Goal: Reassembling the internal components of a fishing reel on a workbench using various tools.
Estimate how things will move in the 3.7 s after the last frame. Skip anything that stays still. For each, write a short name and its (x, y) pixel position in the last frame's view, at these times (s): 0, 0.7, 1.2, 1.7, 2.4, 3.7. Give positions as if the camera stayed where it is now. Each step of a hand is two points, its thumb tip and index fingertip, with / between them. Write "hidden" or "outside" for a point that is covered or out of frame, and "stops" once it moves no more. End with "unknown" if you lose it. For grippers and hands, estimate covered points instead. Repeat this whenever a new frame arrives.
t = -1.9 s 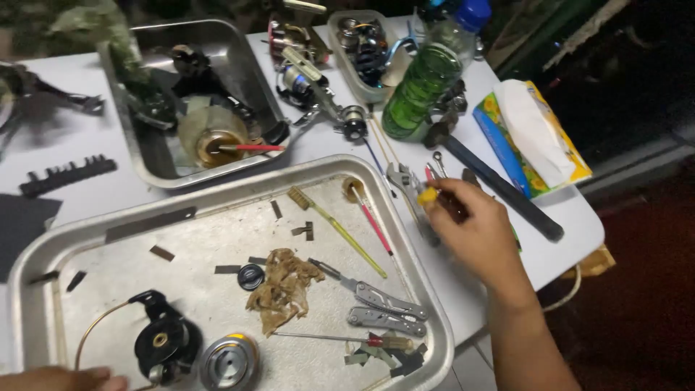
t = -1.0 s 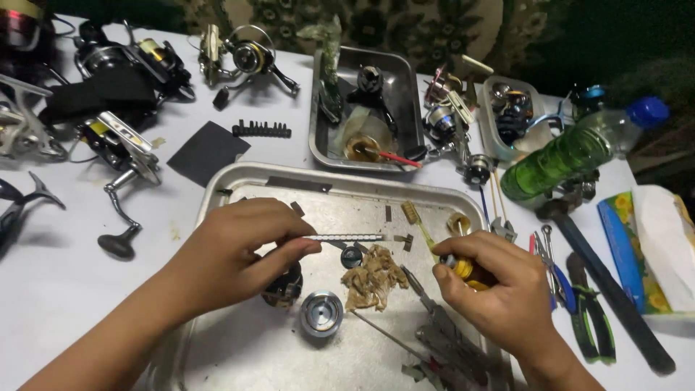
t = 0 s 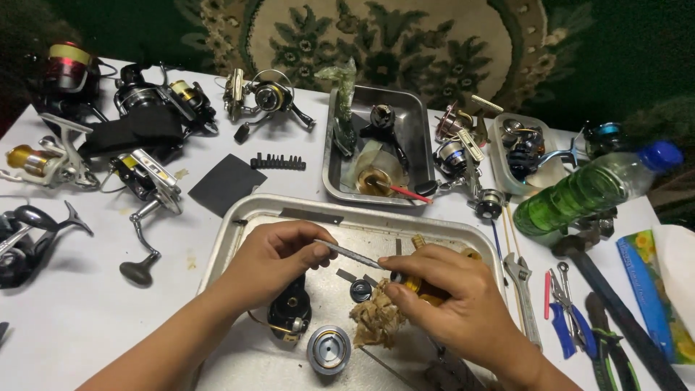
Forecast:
stubby yellow and brown screwdriver: (419, 286) (440, 275) (426, 298) (401, 294) (376, 338) (378, 349)
metal screwdriver shaft: (350, 254) (378, 255) (371, 270) (365, 283) (332, 326) (332, 326)
black reel rotor with bail wire: (290, 310) (290, 310) (290, 310) (290, 310) (306, 287) (303, 282)
left hand: (328, 249)/(334, 247) (370, 267)/(369, 259) (394, 305)/(415, 281) (311, 329)/(322, 279) (306, 327)/(312, 310) (312, 320)/(319, 316)
right hand: (388, 287)/(382, 267) (418, 277)/(411, 268) (409, 296)/(415, 293) (375, 301)/(366, 277) (349, 345)/(334, 321) (349, 350)/(340, 327)

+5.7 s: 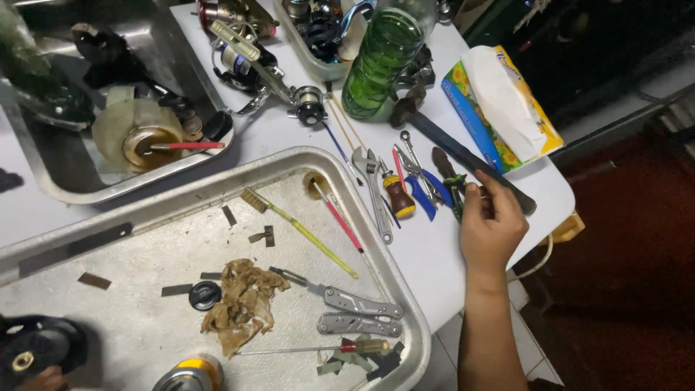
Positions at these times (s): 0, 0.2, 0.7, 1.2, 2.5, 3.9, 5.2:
black reel rotor with bail wire: (33, 353) (13, 342) (15, 354) outside (156, 2) (156, 38) (156, 38)
black fishing reel body: (109, 60) (109, 60) (109, 60) (109, 60) (109, 60) (98, 44) (98, 182)
left hand: (27, 333)/(29, 327) outside/(39, 365) outside outside (131, 12)/(151, 12) (123, 71)/(96, 21) (124, 212)/(82, 157)
right hand: (477, 185)/(482, 171) (472, 186)/(473, 171) (460, 188)/(458, 172) (450, 189)/(451, 169) (446, 195)/(454, 175) (468, 184)/(469, 170) (450, 187)/(459, 168)

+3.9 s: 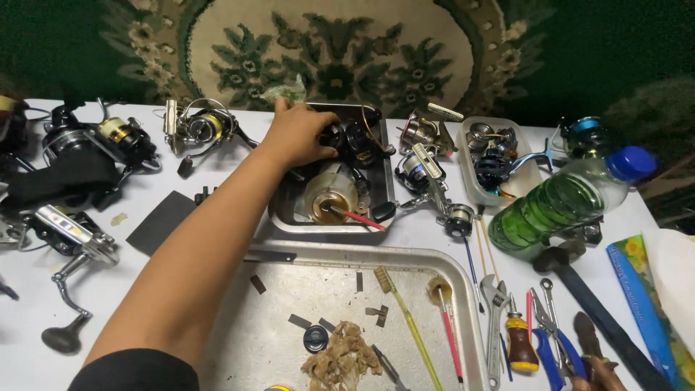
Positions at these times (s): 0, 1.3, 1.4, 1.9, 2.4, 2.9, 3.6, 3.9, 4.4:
black fishing reel body: (331, 139) (336, 251) (314, 289) (314, 307) (335, 286) (330, 296) (283, 327) (270, 312) (263, 301)
left hand: (333, 156)/(335, 124) (320, 269)/(323, 231) (299, 307)/(301, 272) (299, 301)/(313, 287) (306, 300)/(327, 279) (302, 309)/(326, 286) (233, 276)/(326, 266) (257, 272)/(318, 266) (266, 256)/(290, 271)
right hand: (608, 374)/(614, 357) (582, 368)/(601, 351) (567, 374)/(588, 347) (341, 348)/(347, 281) (356, 307)/(358, 270) (351, 313)/(350, 274) (317, 330)/(305, 288) (304, 306)/(305, 284) outside/(403, 379)

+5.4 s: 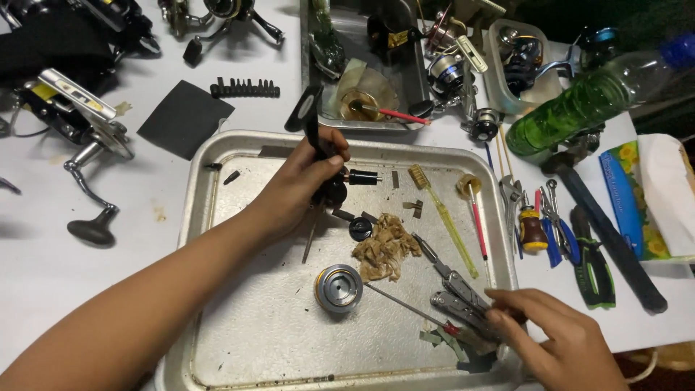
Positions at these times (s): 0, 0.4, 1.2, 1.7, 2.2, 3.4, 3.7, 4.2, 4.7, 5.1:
black fishing reel body: (328, 187) (350, 193) (354, 186) (336, 189) (333, 197) (355, 198) (352, 194) (362, 184) (396, 176) (393, 177)
left hand: (340, 163)/(345, 150) (353, 191)/(363, 162) (346, 196)/(370, 159) (352, 197)/(349, 180) (352, 201)/(341, 189) (367, 227)/(348, 156) (366, 220)/(343, 153) (351, 189)/(358, 132) (363, 187)/(371, 169) (361, 186)/(350, 190)
right hand: (493, 320)/(484, 300) (384, 193)/(369, 187) (390, 200)/(386, 185) (383, 206)/(378, 189) (380, 214)/(372, 197) (377, 218)/(366, 201) (375, 211)/(368, 203) (376, 204)/(357, 173) (395, 193)/(394, 148) (385, 211)/(405, 150)

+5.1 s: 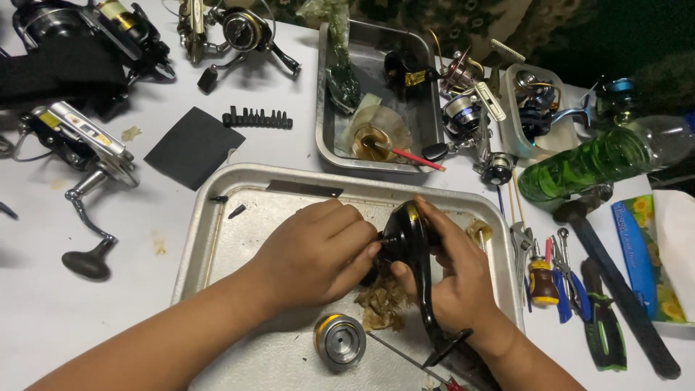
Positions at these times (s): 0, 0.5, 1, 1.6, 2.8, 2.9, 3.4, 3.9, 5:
left hand: (375, 244)/(363, 245) (370, 247)/(365, 242) (372, 245)/(368, 239) (366, 244)/(366, 236) (371, 244)/(370, 240) (371, 242)/(371, 235) (368, 238)/(368, 249) (357, 258)/(363, 251) (377, 248)/(376, 236)
right hand: (396, 265)/(421, 202) (399, 262)/(433, 204) (398, 262)/(435, 208) (397, 263)/(432, 208) (396, 264)/(435, 213) (399, 263)/(436, 207) (408, 264)/(422, 202) (404, 264)/(426, 205) (407, 263)/(430, 202)

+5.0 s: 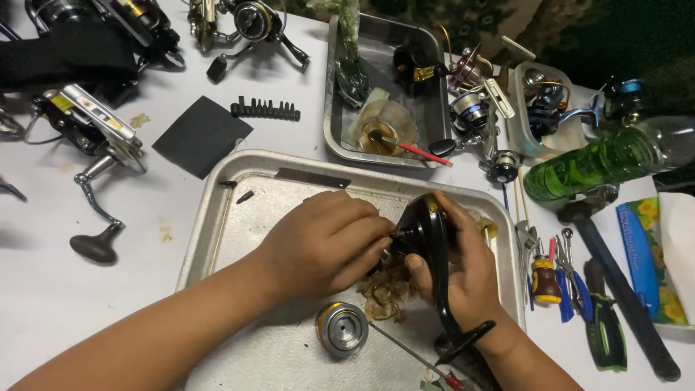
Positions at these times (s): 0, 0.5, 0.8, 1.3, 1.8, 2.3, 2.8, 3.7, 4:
black fishing reel body: (421, 229) (419, 231) (428, 230) (417, 233) (415, 229) (404, 226) (323, 166) (280, 149) (281, 141)
left hand: (386, 241)/(385, 229) (384, 242)/(377, 241) (389, 238)/(391, 220) (397, 245)/(410, 194) (395, 239)/(403, 194) (394, 223)/(408, 232) (307, 157)/(333, 171) (268, 157)/(289, 161) (235, 182)/(252, 169)
right hand: (414, 257)/(438, 197) (413, 260)/(439, 199) (441, 254)/(420, 199) (443, 248)/(403, 244) (439, 244)/(406, 248) (423, 238)/(404, 174) (520, 272)/(514, 241) (680, 335)/(690, 304) outside

